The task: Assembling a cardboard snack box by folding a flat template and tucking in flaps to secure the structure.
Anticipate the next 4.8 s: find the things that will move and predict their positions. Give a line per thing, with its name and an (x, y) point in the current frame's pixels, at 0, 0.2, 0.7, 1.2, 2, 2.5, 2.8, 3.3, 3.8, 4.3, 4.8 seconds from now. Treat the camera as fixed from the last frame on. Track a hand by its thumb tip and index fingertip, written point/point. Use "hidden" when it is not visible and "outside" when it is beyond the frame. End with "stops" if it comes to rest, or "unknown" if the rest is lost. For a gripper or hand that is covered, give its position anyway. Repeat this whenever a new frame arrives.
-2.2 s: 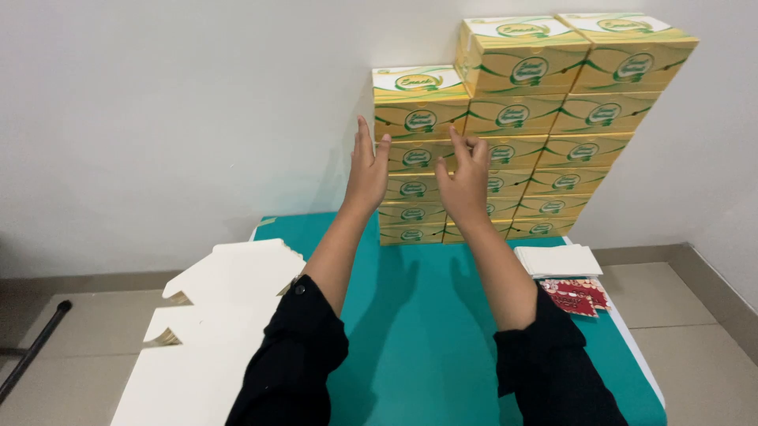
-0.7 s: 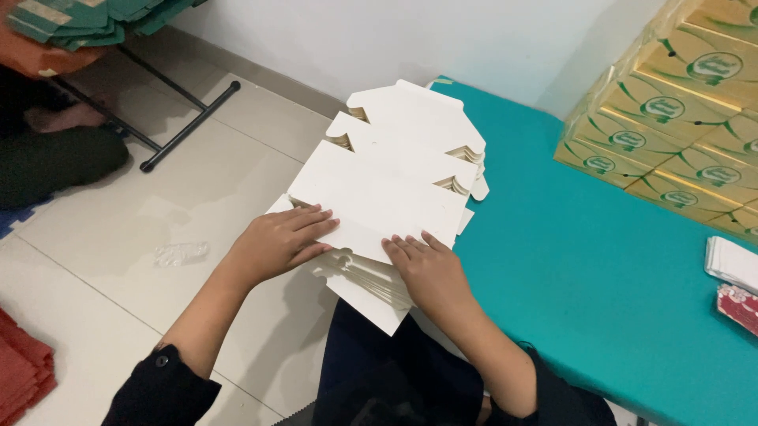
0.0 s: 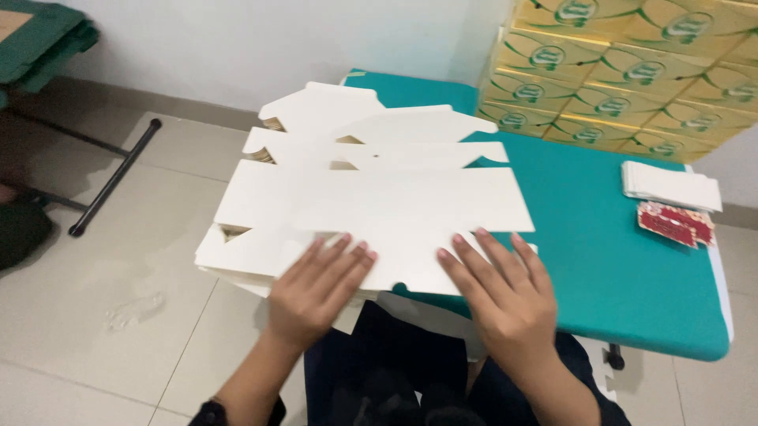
white and yellow cardboard snack box template: (405, 199) (516, 218) (543, 226) (526, 227) (523, 228) (522, 235) (525, 243) (522, 226) stops
left hand: (360, 266)/(370, 253) (460, 306)/(474, 287) (510, 287)/(505, 275) (519, 343)/(520, 280) (485, 322)/(488, 274) (489, 339)/(485, 279) (529, 383)/(550, 368) (514, 312)/(511, 268) (521, 331)/(506, 268) (506, 333)/(504, 266) (504, 336)/(500, 263)
right hand: (461, 273)/(446, 251) (549, 323)/(539, 296) (563, 302)/(566, 280) (536, 298)/(536, 271) (490, 305)/(503, 273) (500, 321)/(521, 283) (532, 337)/(527, 306) (526, 219)/(515, 201) (514, 229)/(507, 215) (504, 286)/(513, 260) (520, 289)/(529, 266)

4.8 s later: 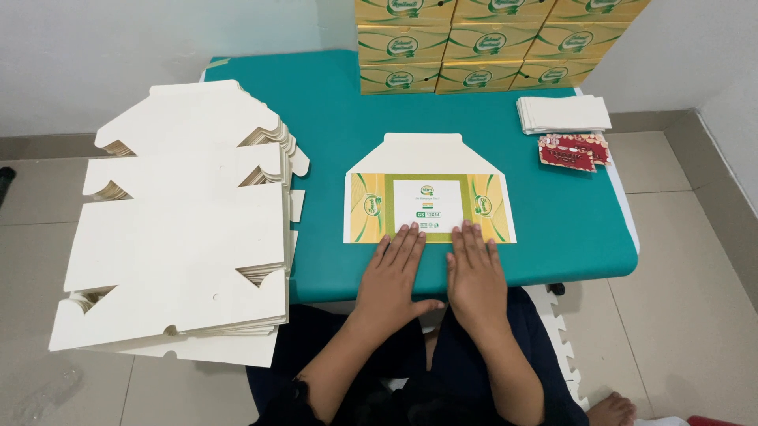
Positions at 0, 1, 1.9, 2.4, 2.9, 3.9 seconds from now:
white and yellow cardboard snack box template: (428, 194) (426, 194) (439, 213) (434, 202) (436, 207) (438, 209)
left hand: (443, 307)/(423, 235) (425, 271)/(392, 218) (401, 254)/(352, 208) (387, 222)/(358, 195) (435, 285)/(424, 256) (429, 297)/(427, 258)
right hand: (449, 256)/(454, 229) (459, 249)/(484, 215) (515, 249)/(525, 226) (509, 232)/(543, 212) (451, 263)/(449, 249) (438, 274)/(437, 268)

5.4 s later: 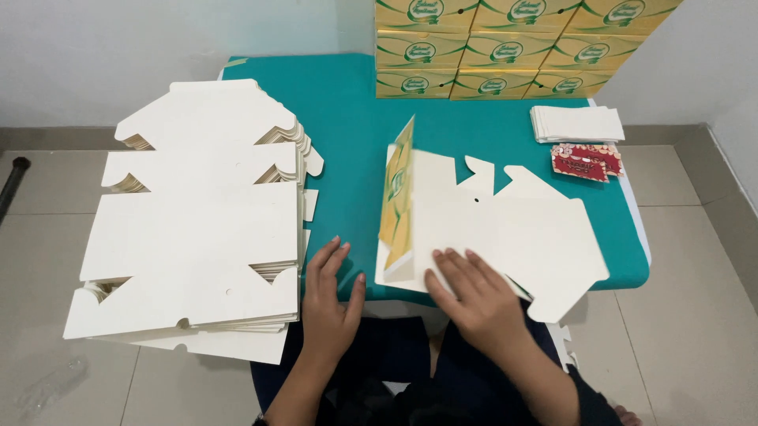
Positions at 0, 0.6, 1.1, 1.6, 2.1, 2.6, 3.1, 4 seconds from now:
white and yellow cardboard snack box template: (480, 227) (447, 221) (452, 221) (454, 222) (458, 220) stops
left hand: (362, 277)/(346, 246) (348, 280)/(346, 269) (357, 272)/(355, 249) (367, 296)/(363, 262) (376, 303)/(376, 255) (376, 302)/(372, 266) (390, 308)/(390, 263) (393, 305)/(383, 263)
right hand: (437, 286)/(430, 271) (413, 311)/(425, 287) (371, 297)/(364, 273) (369, 302)/(368, 269) (407, 317)/(401, 277) (415, 299)/(403, 278) (414, 263)/(419, 242) (435, 292)/(429, 269)

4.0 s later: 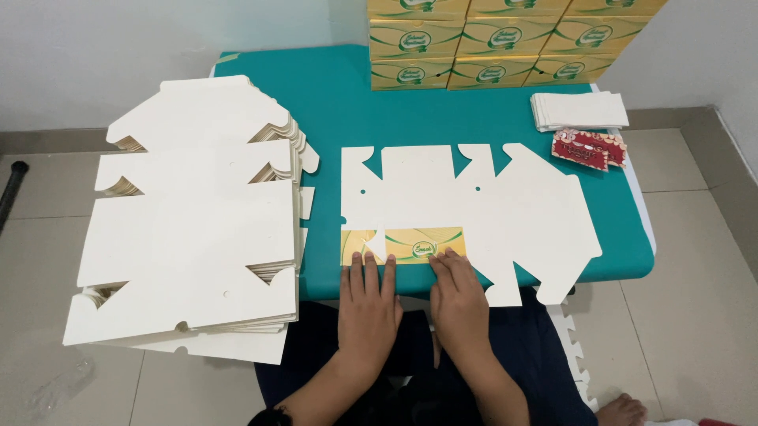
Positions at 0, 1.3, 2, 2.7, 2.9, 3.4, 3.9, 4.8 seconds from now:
left hand: (397, 297)/(386, 256) (398, 299)/(386, 255) (429, 298)/(428, 256) (453, 311)/(465, 256) (456, 303)/(464, 254) (439, 295)/(462, 256) (458, 298)/(464, 257) (455, 297)/(485, 253)
right hand: (438, 283)/(432, 261) (425, 292)/(421, 263) (429, 302)/(437, 261) (489, 257)/(509, 234) (488, 259)/(497, 243) (469, 286)/(477, 259) (467, 292)/(477, 258) (545, 253)/(568, 242)

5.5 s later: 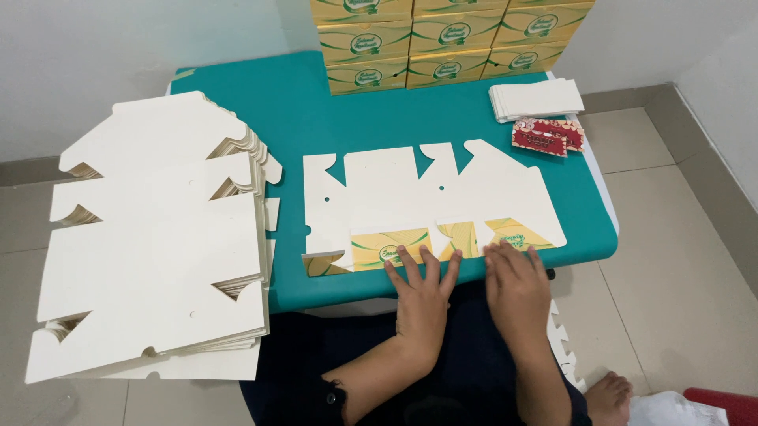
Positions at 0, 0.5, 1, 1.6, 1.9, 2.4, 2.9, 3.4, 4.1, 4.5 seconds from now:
white and yellow cardboard snack box template: (430, 209) (431, 208) (400, 202) (410, 235) (426, 209) (430, 206) (430, 209) (428, 207) (427, 212) (409, 246)
left hand: (446, 303)/(454, 249) (452, 304)/(455, 254) (423, 279)/(389, 242) (426, 312)/(394, 269) (413, 273)/(389, 233) (384, 322)/(379, 314) (379, 314)/(375, 316) (375, 309)/(368, 315) (366, 315)/(360, 319) (310, 307)/(293, 280)
right hand: (488, 263)/(488, 248) (550, 247)/(557, 228) (504, 306)/(498, 290) (477, 374)/(468, 367) (439, 340)/(437, 332) (389, 330)/(384, 320) (397, 320)/(393, 308) (448, 308)/(442, 295) (463, 308)/(455, 281) (436, 338)/(428, 324)

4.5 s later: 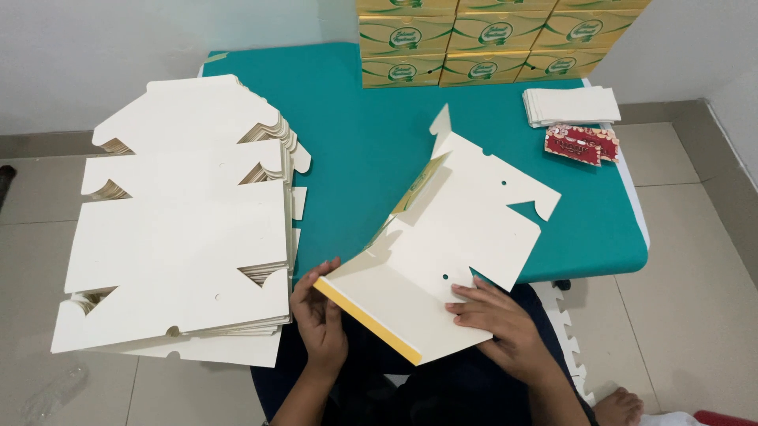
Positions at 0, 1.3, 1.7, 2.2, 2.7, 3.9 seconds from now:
white and yellow cardboard snack box template: (438, 243) (449, 220) (450, 221) stops
left hand: (335, 297)/(319, 270) (367, 290)/(344, 254) (370, 289)/(345, 254) (370, 290)/(347, 255) (374, 296)/(351, 253) (425, 295)/(409, 257)
right hand: (459, 337)/(453, 323) (371, 262)/(365, 237) (383, 288)/(387, 251) (391, 296)/(395, 256) (437, 296)/(432, 262) (445, 271)/(443, 257)

